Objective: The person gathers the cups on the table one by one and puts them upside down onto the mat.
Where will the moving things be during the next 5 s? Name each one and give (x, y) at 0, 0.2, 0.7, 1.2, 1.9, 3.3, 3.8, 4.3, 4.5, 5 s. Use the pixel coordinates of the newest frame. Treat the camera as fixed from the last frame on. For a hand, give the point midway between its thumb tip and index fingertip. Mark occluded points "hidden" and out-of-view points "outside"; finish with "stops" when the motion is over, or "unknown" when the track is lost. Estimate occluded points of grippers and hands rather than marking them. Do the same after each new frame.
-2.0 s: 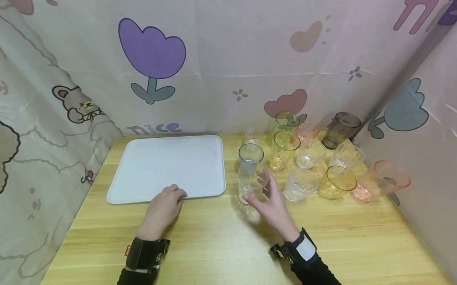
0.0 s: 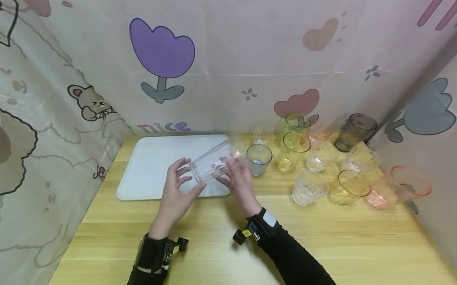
tall clear cup: (216, 161) (215, 162) (212, 164) (207, 162) (170, 150) (145, 138) (146, 137) (145, 137) stops
left hand: (195, 173) (197, 173) (199, 176) (194, 174) (164, 152) (140, 121) (140, 121) (137, 119) (139, 122) (175, 143)
right hand: (229, 158) (226, 161) (224, 162) (222, 171) (224, 193) (225, 197) (225, 197) (222, 194) (223, 182) (247, 152)

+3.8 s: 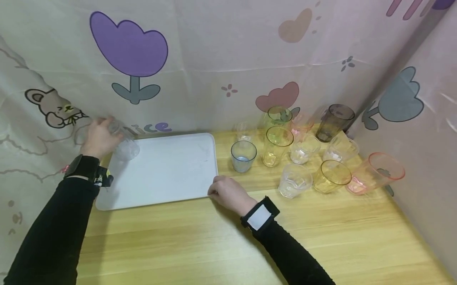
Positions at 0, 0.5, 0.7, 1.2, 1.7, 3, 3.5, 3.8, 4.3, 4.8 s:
blue translucent cup: (243, 156) (243, 156) (243, 156) (243, 156) (243, 156) (243, 155) (241, 156) (236, 152) (228, 151) (216, 159)
left hand: (115, 124) (110, 122) (113, 125) (155, 145) (207, 170) (219, 193) (220, 193) (219, 185) (214, 166) (215, 165)
right hand: (212, 198) (208, 195) (208, 183) (231, 150) (245, 145) (246, 156) (245, 154) (245, 149) (234, 148) (224, 154)

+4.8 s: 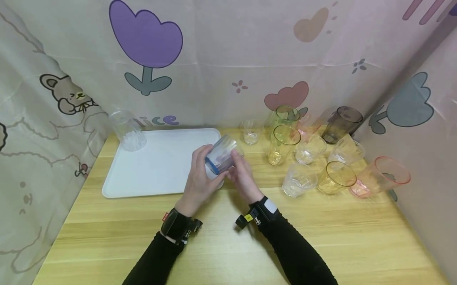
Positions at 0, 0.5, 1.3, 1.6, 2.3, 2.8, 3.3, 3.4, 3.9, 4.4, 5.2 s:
blue translucent cup: (224, 154) (221, 153) (195, 143) (173, 140) (133, 138) (124, 146) (126, 152) (125, 153) (125, 154) (126, 154) (122, 155)
left hand: (222, 161) (220, 159) (191, 147) (169, 142) (127, 132) (115, 137) (117, 143) (117, 144) (117, 147) (118, 147) (138, 131)
right hand: (231, 150) (230, 150) (215, 182) (216, 191) (217, 192) (217, 192) (217, 192) (217, 192) (217, 192) (217, 192) (223, 165)

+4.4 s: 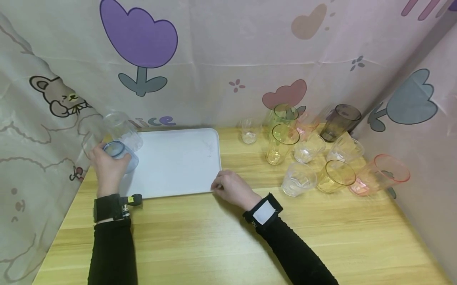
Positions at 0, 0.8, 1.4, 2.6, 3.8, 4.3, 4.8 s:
short clear faceted cup: (298, 180) (298, 180) (298, 180) (298, 181) (289, 176) (258, 163) (227, 155)
left hand: (113, 149) (133, 133) (205, 154) (222, 189) (223, 186) (227, 166) (223, 159)
right hand: (215, 193) (221, 167) (262, 146) (308, 172) (296, 173) (268, 163) (240, 152)

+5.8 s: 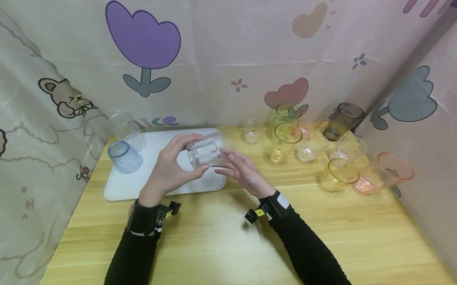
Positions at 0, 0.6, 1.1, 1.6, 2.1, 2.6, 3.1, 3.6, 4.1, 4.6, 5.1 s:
short clear faceted cup: (207, 150) (161, 145) (128, 150) (100, 160) (112, 178) (116, 179) stops
left hand: (205, 154) (159, 144) (128, 145) (103, 153) (107, 165) (114, 170) (116, 172) (116, 170) (120, 145) (169, 144) (211, 162)
right hand: (224, 154) (217, 173) (217, 190) stops

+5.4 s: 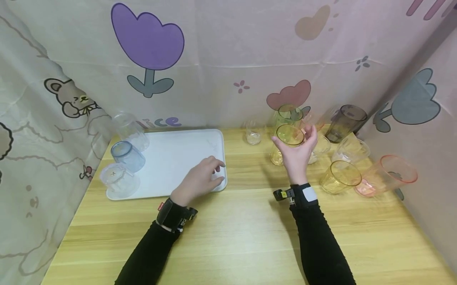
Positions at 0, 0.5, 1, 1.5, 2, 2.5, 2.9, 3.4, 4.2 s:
tall yellow cup: (286, 144) (287, 144) (286, 144) (282, 144) (268, 142) (243, 148) (236, 152) (229, 151) (180, 131)
left hand: (226, 174) (227, 187) (226, 189) (226, 188) (229, 169) (228, 161) (227, 159) (224, 156) (175, 134)
right hand: (299, 130) (297, 134) (293, 135) (294, 133) (286, 132) (263, 138) (252, 142) (249, 141) (219, 177)

